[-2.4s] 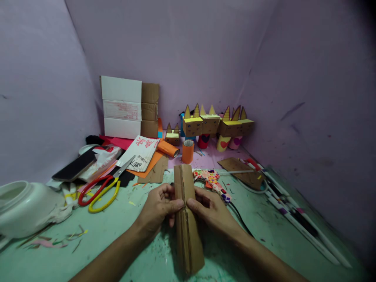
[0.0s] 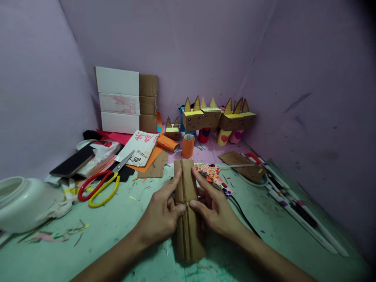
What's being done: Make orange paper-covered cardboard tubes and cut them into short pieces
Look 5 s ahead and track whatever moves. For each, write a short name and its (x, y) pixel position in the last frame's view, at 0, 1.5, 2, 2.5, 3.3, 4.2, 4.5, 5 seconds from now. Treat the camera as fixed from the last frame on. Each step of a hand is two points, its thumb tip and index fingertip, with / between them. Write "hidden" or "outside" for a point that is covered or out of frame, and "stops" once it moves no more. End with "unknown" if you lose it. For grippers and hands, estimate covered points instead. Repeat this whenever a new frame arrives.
brown cardboard tube: (187, 208) (187, 207) (187, 207) (187, 207) (187, 207) (183, 187) stops
left hand: (189, 205)/(183, 171) (187, 222)/(186, 172) (187, 224)/(184, 172) unknown
right hand: (188, 202)/(191, 168) (188, 220)/(182, 173) (189, 221)/(182, 173) (189, 220)/(182, 173) (189, 219)/(182, 173) (189, 210)/(186, 167) stops

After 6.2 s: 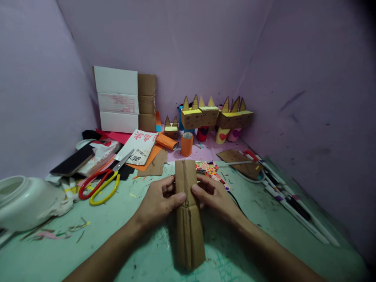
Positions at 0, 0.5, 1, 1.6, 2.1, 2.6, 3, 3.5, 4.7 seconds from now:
brown cardboard tube: (189, 210) (188, 215) (188, 219) (192, 210) (167, 194) (148, 183) (130, 175) (143, 182) (191, 216)
left hand: (192, 195)/(192, 183) (188, 177)/(191, 183) (189, 182)/(187, 196) (197, 191)/(194, 174) unknown
right hand: (190, 188)/(183, 178) (191, 180)/(183, 172) (191, 185)/(182, 186) (191, 174)/(189, 183) unknown

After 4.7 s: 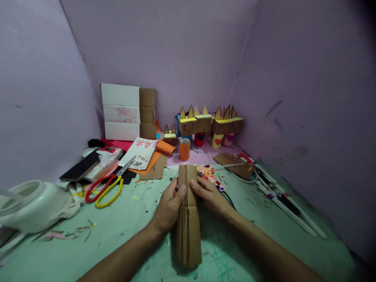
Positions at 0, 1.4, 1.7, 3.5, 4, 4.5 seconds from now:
brown cardboard tube: (189, 211) (200, 212) (198, 200) (189, 190) (177, 213) (182, 196)
right hand: (189, 182)/(183, 184) (200, 230)/(186, 195) (191, 210)/(185, 187) (193, 218)/(199, 181) (188, 239)/(175, 186) (185, 207)/(177, 185)

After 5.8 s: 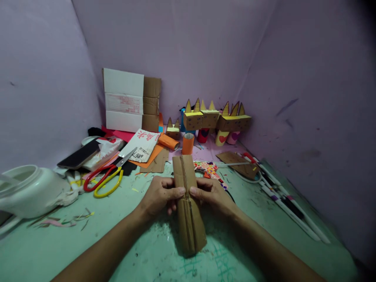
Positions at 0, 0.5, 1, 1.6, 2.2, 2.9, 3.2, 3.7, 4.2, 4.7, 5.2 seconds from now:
brown cardboard tube: (187, 202) (187, 200) (184, 195) (173, 189) (171, 188) (174, 189) stops
left hand: (189, 190)/(185, 195) (189, 189)/(188, 190) (185, 176)/(191, 179) (169, 170)/(185, 179) (167, 169)/(184, 177) (171, 171)/(184, 177) (171, 171)/(183, 178) (172, 172)/(182, 177) stops
right hand: (189, 191)/(181, 187) (189, 187)/(182, 183) (186, 184)/(191, 184) (233, 156)/(238, 172) (207, 174)/(216, 182) (206, 182)/(201, 174) (205, 186)/(200, 179) (204, 188)/(203, 186) (205, 189)/(204, 189) (205, 188)/(203, 187) (207, 185)/(207, 186)

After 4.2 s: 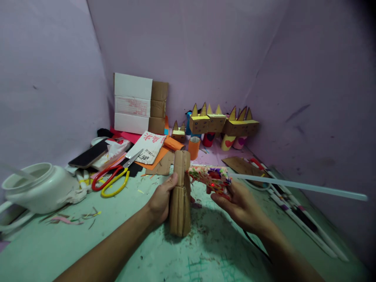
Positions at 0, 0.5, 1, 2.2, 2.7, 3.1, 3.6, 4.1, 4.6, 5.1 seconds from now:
brown cardboard tube: (180, 191) (180, 192) (182, 193) (185, 193) (186, 193) (180, 190) (188, 197) (192, 215) (192, 216) (198, 222)
floral hot glue gun: (213, 177) (213, 177) (217, 174) (222, 169) (224, 164) (211, 172) stops
left hand: (179, 174)/(188, 180) (179, 174)/(188, 180) (182, 175)/(189, 181) (188, 175)/(189, 182) (188, 175)/(192, 181) (176, 174)/(189, 183) (187, 178)/(194, 178) (184, 178)/(183, 179) (189, 177)/(186, 179) (191, 181)/(186, 184)
right hand: (212, 194)/(211, 194) (212, 193)/(210, 192) (214, 190)/(214, 191) (216, 183)/(217, 180) (217, 177)/(217, 174) (210, 175)/(214, 183) (201, 179)/(193, 169) (194, 187)/(185, 175) (194, 179)/(186, 174) (195, 184)/(185, 179)

